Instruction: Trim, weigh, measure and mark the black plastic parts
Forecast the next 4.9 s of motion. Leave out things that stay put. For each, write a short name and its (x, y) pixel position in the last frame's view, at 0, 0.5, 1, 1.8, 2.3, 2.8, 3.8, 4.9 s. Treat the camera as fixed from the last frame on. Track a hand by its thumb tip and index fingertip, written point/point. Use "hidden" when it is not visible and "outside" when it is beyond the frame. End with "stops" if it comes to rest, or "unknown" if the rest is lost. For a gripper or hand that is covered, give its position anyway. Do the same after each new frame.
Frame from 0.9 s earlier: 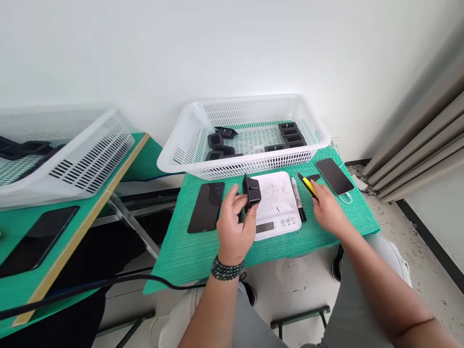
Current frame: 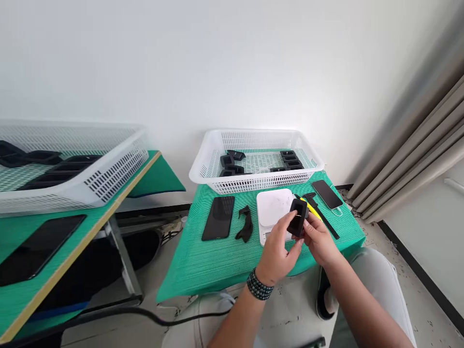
black rectangular plastic part: (297, 217) (305, 223) (331, 238) (297, 255) (283, 253) (273, 256) hidden (269, 208)
black caliper: (320, 213) (320, 213) (320, 213) (320, 213) (317, 210) (330, 207) (345, 246) (276, 234)
left hand: (298, 236)/(296, 213) (252, 217)/(253, 206) (253, 222)/(253, 213) (294, 259)/(289, 248) (280, 262)/(278, 254) (270, 267)/(265, 255) unknown
right hand: (302, 220)/(296, 213) (309, 222)/(305, 229) (332, 231)/(328, 241) (326, 242)/(316, 231) (329, 230)/(324, 217) (331, 220)/(329, 227) (348, 232)/(331, 231) (274, 226)/(267, 241)

